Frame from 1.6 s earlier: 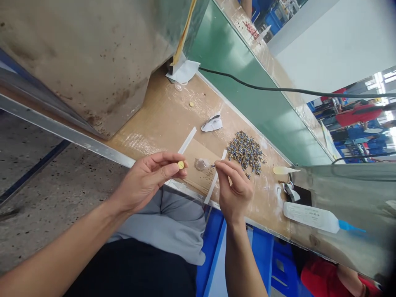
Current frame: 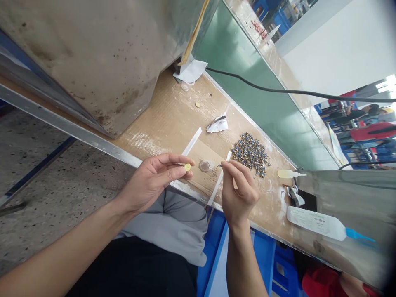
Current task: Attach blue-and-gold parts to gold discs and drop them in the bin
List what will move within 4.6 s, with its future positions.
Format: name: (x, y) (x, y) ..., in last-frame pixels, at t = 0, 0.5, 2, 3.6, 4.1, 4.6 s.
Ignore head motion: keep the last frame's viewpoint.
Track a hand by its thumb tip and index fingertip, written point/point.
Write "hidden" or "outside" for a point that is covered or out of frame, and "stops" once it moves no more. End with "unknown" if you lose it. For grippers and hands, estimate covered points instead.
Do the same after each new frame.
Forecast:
small gold disc: (187, 167) (187, 168) (206, 188) hidden hidden (214, 190)
small blue-and-gold part: (220, 165) (218, 166) (212, 187) hidden hidden hidden
left hand: (187, 168)/(190, 164) (189, 169)/(191, 164) (207, 186)/(209, 182) unknown
right hand: (228, 170)/(222, 164) (226, 169)/(220, 164) (220, 191)/(219, 188) unknown

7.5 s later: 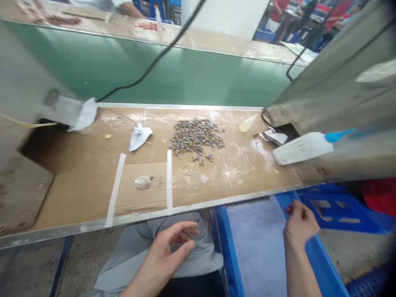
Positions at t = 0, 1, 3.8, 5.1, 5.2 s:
small gold disc: hidden hidden (96, 238) (99, 230) (99, 230)
small blue-and-gold part: hidden (193, 169) (188, 166) (123, 191) (123, 191)
right hand: (297, 197)/(289, 199) (195, 168)/(194, 168) (187, 167)/(190, 162) (131, 188)/(124, 189) (130, 188)/(125, 188)

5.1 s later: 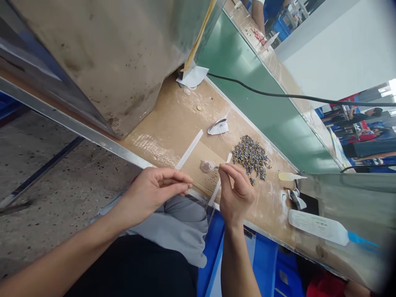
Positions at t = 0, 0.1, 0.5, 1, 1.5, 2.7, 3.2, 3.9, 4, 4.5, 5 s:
small gold disc: (188, 185) (188, 184) (181, 182) (181, 179) (184, 181) (197, 187) (196, 188) (198, 192) (198, 193) (202, 197) hidden
small blue-and-gold part: (216, 167) (216, 167) (215, 167) (214, 166) (217, 166) (203, 187) (201, 188) (201, 195) (201, 196) (201, 201) (202, 203)
left hand: (191, 187)/(191, 184) (190, 185)/(192, 179) (187, 185)/(186, 184) (186, 180)/(187, 178) (189, 183)/(192, 176) (203, 191)/(208, 180) (201, 192)/(210, 182) (197, 196)/(208, 188) (196, 198)/(208, 194) (196, 203)/(211, 201) (195, 203)/(211, 205)
right hand: (224, 170)/(220, 167) (223, 170)/(220, 167) (222, 168)/(218, 165) (223, 168)/(217, 165) (225, 169)/(220, 165) (210, 192)/(208, 187) (207, 194)/(207, 189) (210, 200)/(208, 196) (210, 202)/(209, 198) (206, 211)/(206, 209) (207, 216)/(203, 213)

